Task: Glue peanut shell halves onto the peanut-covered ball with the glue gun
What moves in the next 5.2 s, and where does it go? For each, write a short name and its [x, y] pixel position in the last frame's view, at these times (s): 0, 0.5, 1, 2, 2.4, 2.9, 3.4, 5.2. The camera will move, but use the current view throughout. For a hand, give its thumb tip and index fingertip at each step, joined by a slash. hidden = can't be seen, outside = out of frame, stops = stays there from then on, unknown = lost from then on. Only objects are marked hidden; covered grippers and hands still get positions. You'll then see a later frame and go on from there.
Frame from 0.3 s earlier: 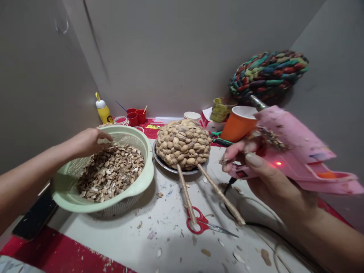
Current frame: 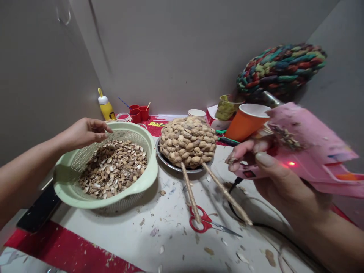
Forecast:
pink hot glue gun: [307, 146] [292, 145] [290, 145] [287, 147] [286, 146] [285, 147] [284, 146] [313, 150]
left hand: [110, 138]/[112, 136] [121, 142]/[125, 142] [138, 151]/[137, 151] [132, 151]/[136, 149] [134, 144]/[131, 145] [128, 140]/[125, 142] [105, 150]/[111, 147] [118, 144]/[116, 144]
right hand: [251, 153]/[251, 155] [245, 152]/[247, 154] [243, 151]/[226, 155] [238, 154]/[241, 157] [238, 155]/[239, 157] [239, 157]/[240, 159] [238, 157]/[242, 159] [256, 158]/[237, 161]

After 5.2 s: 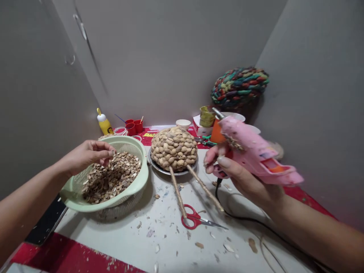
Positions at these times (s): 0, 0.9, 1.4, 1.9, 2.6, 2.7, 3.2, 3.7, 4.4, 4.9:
pink hot glue gun: [250, 148] [280, 144] [280, 142] [279, 138] [307, 165] [312, 170] [264, 188] [264, 188] [240, 184] [240, 184]
peanut shell half: [113, 154] [227, 166] [227, 167] [228, 169] [181, 136] [175, 131] [182, 138] [186, 139] [185, 136] [185, 137]
left hand: [116, 154]/[115, 155] [235, 172]/[215, 164] [231, 172]/[213, 159] [230, 175]/[209, 159] [189, 140]/[175, 128] [181, 136]/[168, 124] [190, 141]/[172, 135] [193, 147]/[177, 134] [190, 145]/[175, 131] [191, 145]/[176, 129]
right hand: [217, 157]/[209, 161] [235, 175]/[236, 164] [234, 168]/[240, 167] [242, 174]/[242, 169] unknown

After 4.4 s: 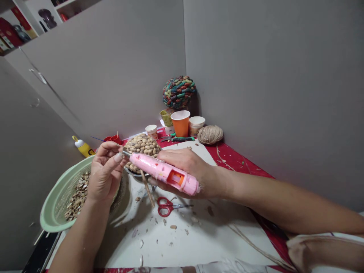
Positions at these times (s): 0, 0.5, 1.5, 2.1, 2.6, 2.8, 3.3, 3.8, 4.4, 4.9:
pink hot glue gun: [163, 171] [162, 172] [164, 170] [165, 172] [165, 174] [166, 173] [163, 174] [162, 173] [167, 163] [169, 112]
peanut shell half: [121, 150] [121, 150] [121, 150] [121, 151] [121, 152] [121, 152] [121, 150] [120, 151] [113, 151] [123, 171]
left hand: [123, 155]/[116, 148] [124, 156]/[115, 147] [121, 156]/[115, 145] [119, 156]/[115, 144] [119, 156]/[115, 144] [120, 156]/[115, 144] [122, 156]/[116, 144] [121, 155]/[114, 143] [112, 157]/[107, 143] [121, 172]/[110, 160]
right hand: [153, 181]/[163, 176] [153, 181]/[163, 175] [154, 178]/[166, 176] [155, 178]/[167, 177] [155, 181]/[168, 179] [156, 180]/[169, 179] [157, 179]/[170, 178] [156, 179]/[169, 178] [157, 167]/[172, 168] [156, 123]/[161, 127]

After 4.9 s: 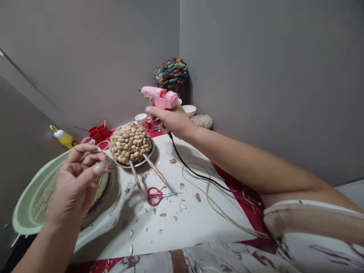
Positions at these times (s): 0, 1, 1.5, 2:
pink hot glue gun: [159, 97] [150, 119] stops
left hand: [105, 165]/[92, 152] [133, 162]/[133, 154] [134, 161]/[138, 154] [134, 162]/[140, 153]
right hand: [145, 110]/[151, 114] [141, 127]/[142, 127] [141, 127]/[147, 129] [141, 127]/[147, 130]

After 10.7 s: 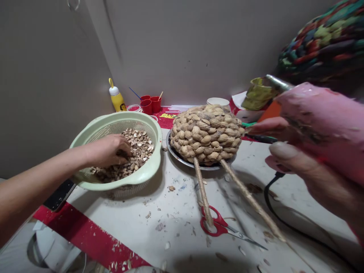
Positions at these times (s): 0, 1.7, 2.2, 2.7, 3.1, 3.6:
pink hot glue gun: [330, 125] hidden [317, 120] [349, 143] outside hidden
peanut shell half: hidden hidden hidden [143, 124] [225, 154] [340, 176]
left hand: [128, 161]/[131, 161] [134, 142]/[137, 140] [137, 144]/[138, 144] [147, 129]/[142, 125] [235, 168]/[221, 154] [328, 196]/[296, 166]

